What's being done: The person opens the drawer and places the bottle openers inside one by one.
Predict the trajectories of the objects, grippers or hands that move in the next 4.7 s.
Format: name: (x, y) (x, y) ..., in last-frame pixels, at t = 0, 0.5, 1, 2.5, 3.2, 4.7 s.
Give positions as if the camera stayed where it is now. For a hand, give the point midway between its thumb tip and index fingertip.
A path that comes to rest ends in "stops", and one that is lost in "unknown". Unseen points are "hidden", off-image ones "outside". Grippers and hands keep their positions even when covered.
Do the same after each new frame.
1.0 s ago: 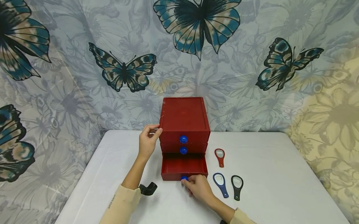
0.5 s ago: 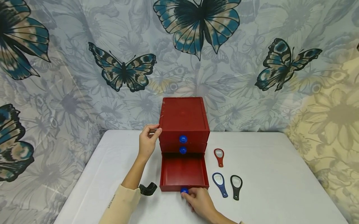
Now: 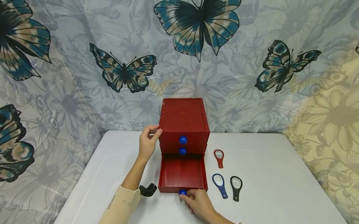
black bottle opener: (236, 187) (236, 187) (236, 187) (237, 184) (236, 183) (201, 165)
right hand: (186, 201) (196, 204) (225, 187) (245, 190) (243, 188) (208, 169)

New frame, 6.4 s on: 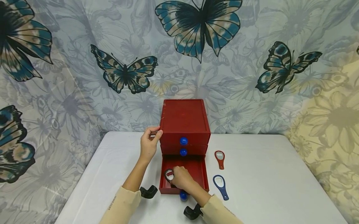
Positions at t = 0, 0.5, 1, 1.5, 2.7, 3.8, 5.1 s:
right hand: (176, 180) (183, 178) (208, 174) (225, 182) (229, 191) (229, 190) (226, 187)

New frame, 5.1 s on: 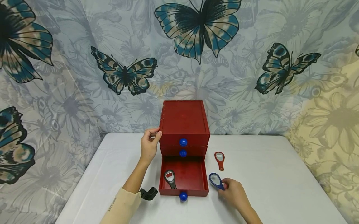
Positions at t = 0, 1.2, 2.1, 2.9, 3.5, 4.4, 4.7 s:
blue bottle opener: (218, 183) (182, 170) (178, 170) stops
right hand: (226, 188) (191, 175) (184, 173) (188, 170) (212, 162) (226, 166) (228, 167)

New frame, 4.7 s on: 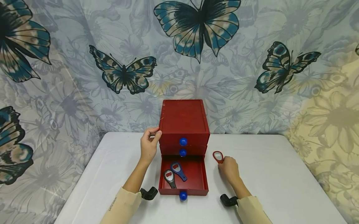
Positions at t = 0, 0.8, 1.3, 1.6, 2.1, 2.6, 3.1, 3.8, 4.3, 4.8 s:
red bottle opener: (219, 159) (218, 158) (218, 160) (217, 160) (205, 163) (191, 166) (186, 166) (189, 169) stops
right hand: (228, 167) (227, 165) (226, 165) (226, 165) (215, 168) (201, 171) (194, 171) (194, 176) (190, 176) (187, 206)

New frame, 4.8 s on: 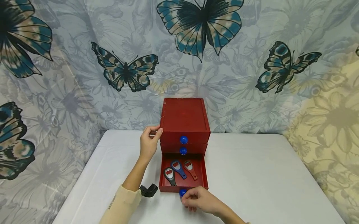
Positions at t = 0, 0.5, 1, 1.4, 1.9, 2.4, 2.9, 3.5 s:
red drawer with blue knob: (183, 175) (184, 176) (184, 176) (183, 169) (183, 160) stops
right hand: (187, 203) (188, 200) (186, 199) (185, 186) (187, 168) (188, 165) stops

